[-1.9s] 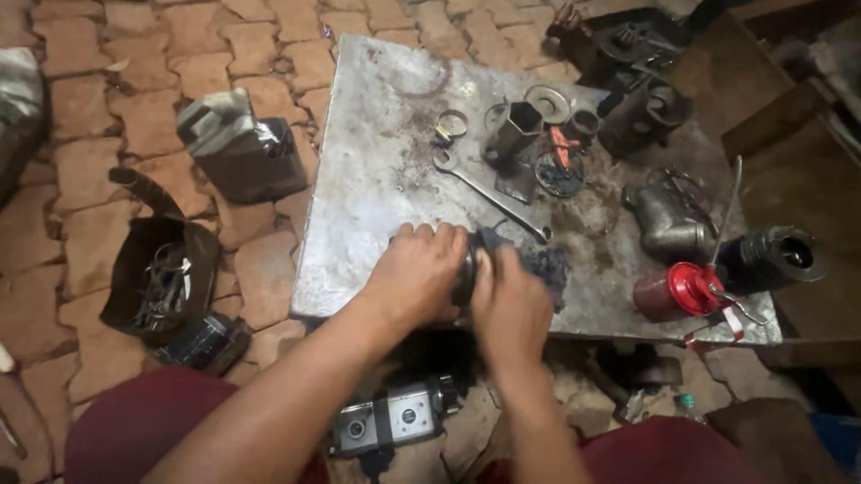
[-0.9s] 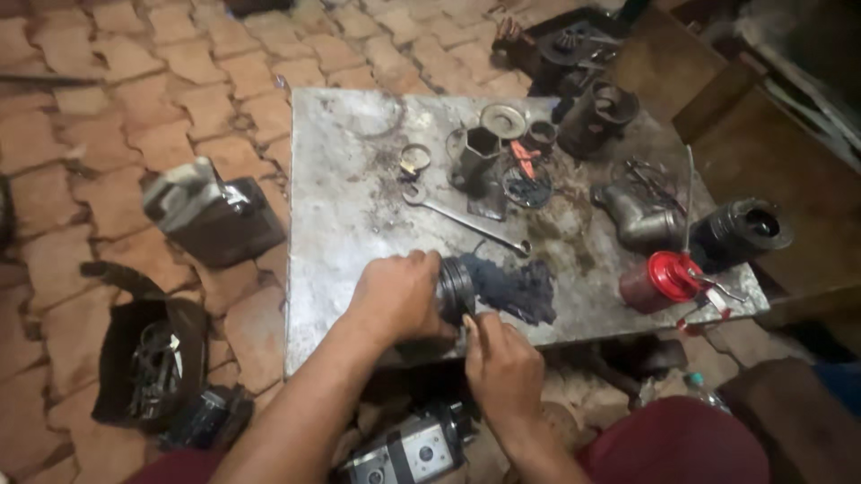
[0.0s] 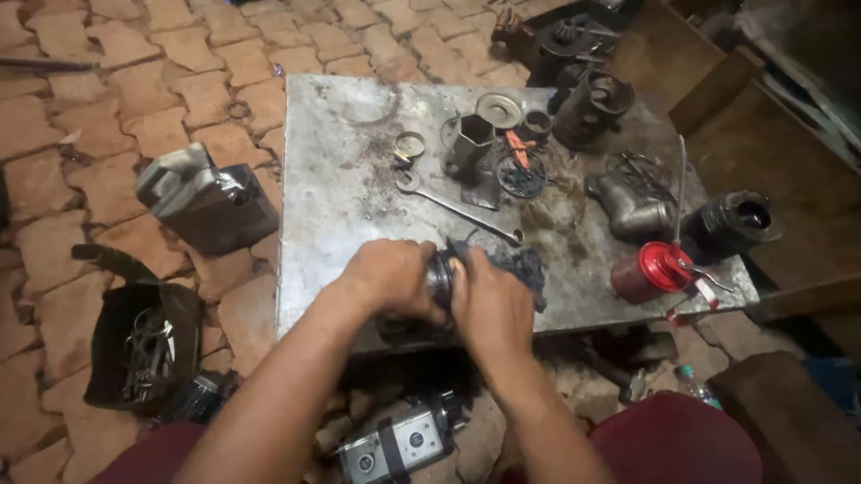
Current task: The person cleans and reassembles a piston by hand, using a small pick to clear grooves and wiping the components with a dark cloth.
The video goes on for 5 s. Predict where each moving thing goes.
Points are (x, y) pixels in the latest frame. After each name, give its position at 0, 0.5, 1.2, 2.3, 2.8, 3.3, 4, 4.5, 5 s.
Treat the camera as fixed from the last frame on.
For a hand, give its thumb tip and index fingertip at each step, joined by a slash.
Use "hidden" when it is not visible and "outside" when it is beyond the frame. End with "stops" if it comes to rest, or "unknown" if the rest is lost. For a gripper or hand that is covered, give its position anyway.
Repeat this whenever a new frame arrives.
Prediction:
grooved metal piston: (432, 280) (430, 278) (431, 275) (430, 276) (426, 289) (429, 287) (429, 288) (437, 299) (429, 288)
small dark piece of sandpaper: (457, 253) (460, 266) (466, 292) (465, 289) (457, 274) (462, 281) (465, 279) (468, 302) (461, 307)
left hand: (438, 322)/(420, 263) (436, 317)/(411, 264) (434, 315)/(416, 252) (432, 322)/(422, 242) (432, 329)/(418, 265) (434, 325)/(424, 256) (433, 326)/(426, 266) (427, 343)/(428, 254) (430, 331)/(411, 268)
right hand: (458, 269)/(471, 277) (461, 288)/(470, 286) (463, 304)/(471, 296) (463, 297)/(471, 305) (458, 284)/(469, 295) (459, 300)/(468, 308) (463, 298)/(472, 306) (462, 313)/(473, 313) (461, 325)/(470, 341)

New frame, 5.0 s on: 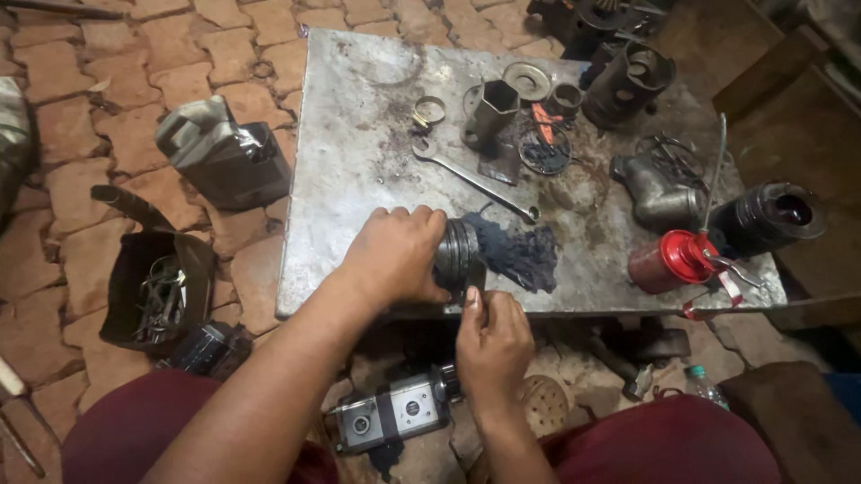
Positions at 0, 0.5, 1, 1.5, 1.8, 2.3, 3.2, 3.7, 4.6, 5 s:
small dark piece of sandpaper: (476, 277) (473, 251) (472, 225) (489, 233) (479, 260) (471, 253) (471, 234) (468, 235) (462, 207) (463, 208)
right hand: (474, 295)/(482, 312) (473, 266)/(483, 281) (475, 244)/(488, 253) (485, 248)/(499, 266) (474, 277)/(487, 293) (470, 273)/(489, 284) (470, 254)/(485, 268) (467, 251)/(481, 262) (467, 223)/(482, 229) (467, 223)/(482, 227)

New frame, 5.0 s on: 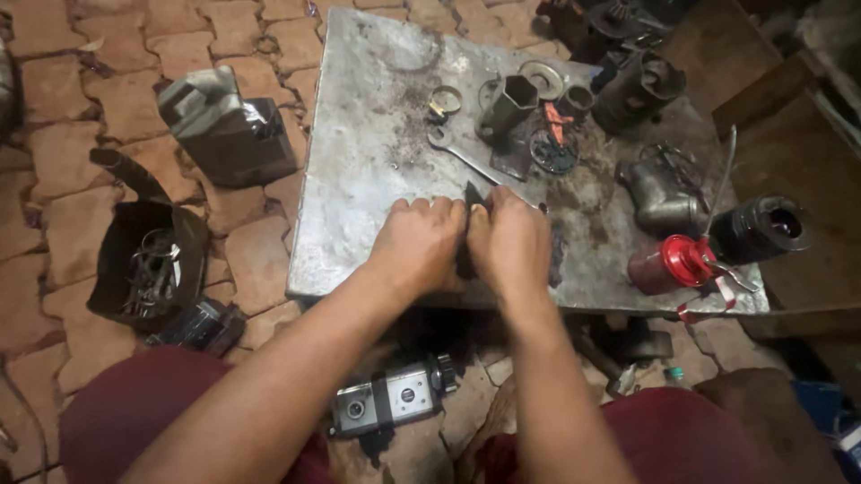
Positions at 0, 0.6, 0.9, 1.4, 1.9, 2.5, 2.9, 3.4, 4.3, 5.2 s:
grooved metal piston: (457, 247) (465, 236) (460, 226) (454, 227) (450, 238) (449, 237) (450, 237) (446, 242) (439, 233) (437, 245)
small dark piece of sandpaper: (474, 196) (489, 241) (483, 213) (485, 226) (476, 247) (477, 240) (478, 238) (469, 266) (511, 213) (471, 240)
left hand: (456, 285)/(450, 220) (463, 275)/(449, 214) (455, 264)/(443, 208) (460, 266)/(436, 205) (440, 281)/(432, 211) (447, 280)/(433, 216) (446, 278)/(431, 215) (443, 281)/(424, 221) (441, 272)/(413, 218) (449, 288)/(432, 206)
right hand: (477, 211)/(491, 216) (484, 254)/(496, 261) (487, 221)/(503, 222) (483, 237)/(496, 251) (474, 259)/(486, 266) (473, 248)/(483, 259) (471, 247)/(482, 261) (469, 271)/(478, 276) (521, 233)/(536, 228) (489, 252)/(491, 237)

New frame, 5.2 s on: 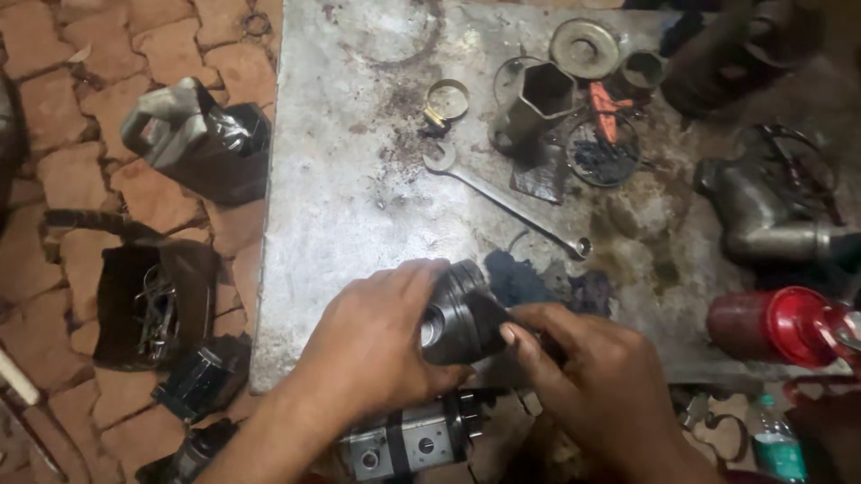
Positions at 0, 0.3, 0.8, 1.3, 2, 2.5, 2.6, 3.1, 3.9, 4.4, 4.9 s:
grooved metal piston: (444, 317) (453, 311) (461, 300) (463, 309) (460, 305) (461, 305) (463, 306) (465, 314) (468, 318) (447, 318) (446, 314)
small dark piece of sandpaper: (490, 315) (493, 293) (502, 306) (508, 300) (500, 309) (510, 305) (509, 307) (504, 284) (515, 299) (521, 343) (511, 346)
left hand: (459, 378)/(439, 260) (469, 368)/(445, 252) (459, 351)/(452, 246) (459, 361)/(456, 256) (459, 362)/(454, 260) (461, 366)/(459, 258) (459, 365)/(459, 257) (458, 379)/(464, 267) (480, 373)/(474, 267) (450, 271)/(416, 263) (458, 261)/(429, 239)
right hand: (514, 336)/(518, 310) (516, 313)/(520, 289) (518, 304)/(515, 276) (503, 324)/(519, 263) (496, 327)/(494, 284) (499, 309)/(507, 303) (496, 307)/(508, 301) (493, 287)/(512, 285) (533, 310)/(514, 277) (517, 389)/(497, 354) (506, 382)/(479, 345)

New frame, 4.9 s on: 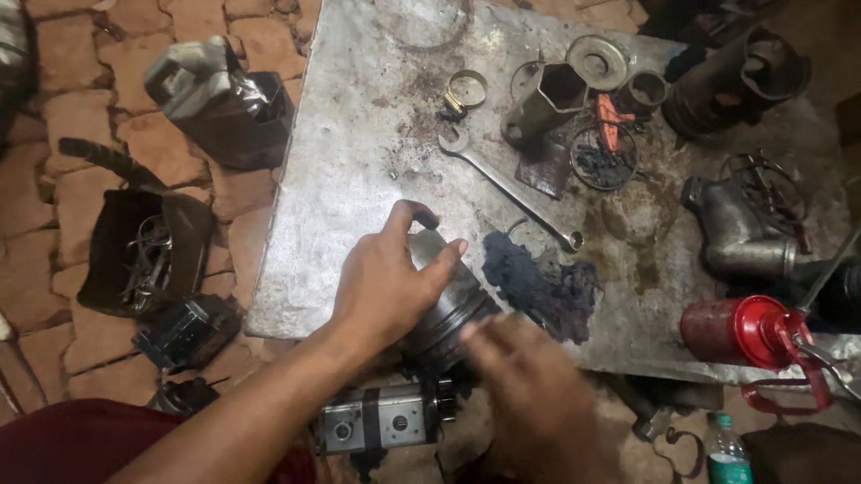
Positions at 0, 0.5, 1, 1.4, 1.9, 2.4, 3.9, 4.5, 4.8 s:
grooved metal piston: (441, 300) (444, 302) (441, 296) (442, 300) (442, 300) (410, 319) (414, 318) (422, 314) (415, 312)
small dark piece of sandpaper: (503, 335) (493, 337) (497, 335) (501, 333) (486, 334) (470, 334) (442, 314) (469, 315) (467, 315)
left hand: (459, 248)/(431, 225) (460, 247)/(437, 231) (459, 248)/(439, 230) (458, 246)/(436, 229) (452, 253)/(436, 235) (433, 266)/(414, 247) (431, 242)/(424, 238) (432, 241)/(426, 234) (428, 233)/(423, 231)
right hand: (495, 370)/(473, 332) (523, 334)/(490, 308) (484, 362)/(462, 352) (532, 343)/(506, 312) (506, 336)/(490, 326) (485, 346)/(466, 322) (465, 337)/(441, 317) (474, 308)/(463, 291) (445, 349)/(421, 334)

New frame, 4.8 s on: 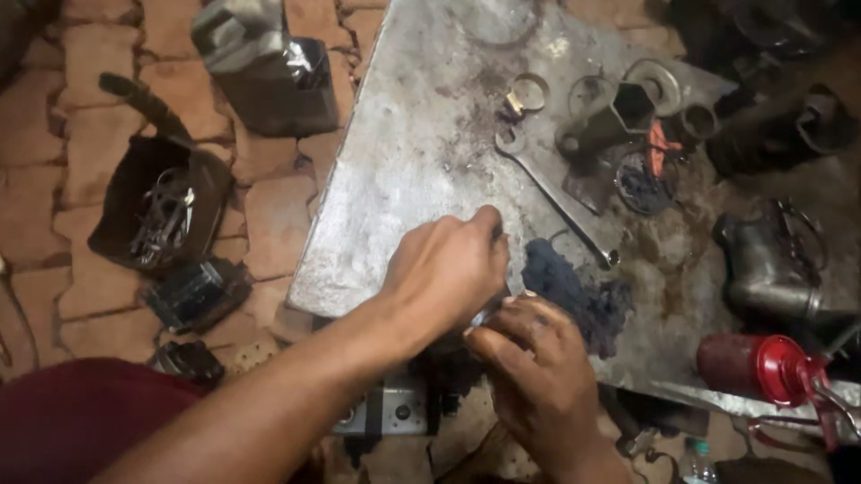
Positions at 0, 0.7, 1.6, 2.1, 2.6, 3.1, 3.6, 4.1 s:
grooved metal piston: (470, 315) (473, 312) (476, 297) (468, 304) stops
small dark piece of sandpaper: (521, 327) (518, 326) (508, 324) (499, 327) (522, 322) (525, 325) (529, 323) (521, 325)
left hand: (501, 239)/(489, 235) (502, 240)/(486, 232) (486, 242)/(479, 228) (513, 263)/(484, 227) (501, 243)/(465, 258) (503, 239)/(468, 257) (507, 244)/(468, 262) (501, 245)/(464, 267)
right hand: (498, 356)/(481, 338) (532, 335)/(520, 308) (527, 339)/(514, 319) (503, 332)/(501, 317) (531, 327)/(521, 304) (538, 333)/(528, 310) (539, 324)/(531, 305) (530, 330)/(514, 311)

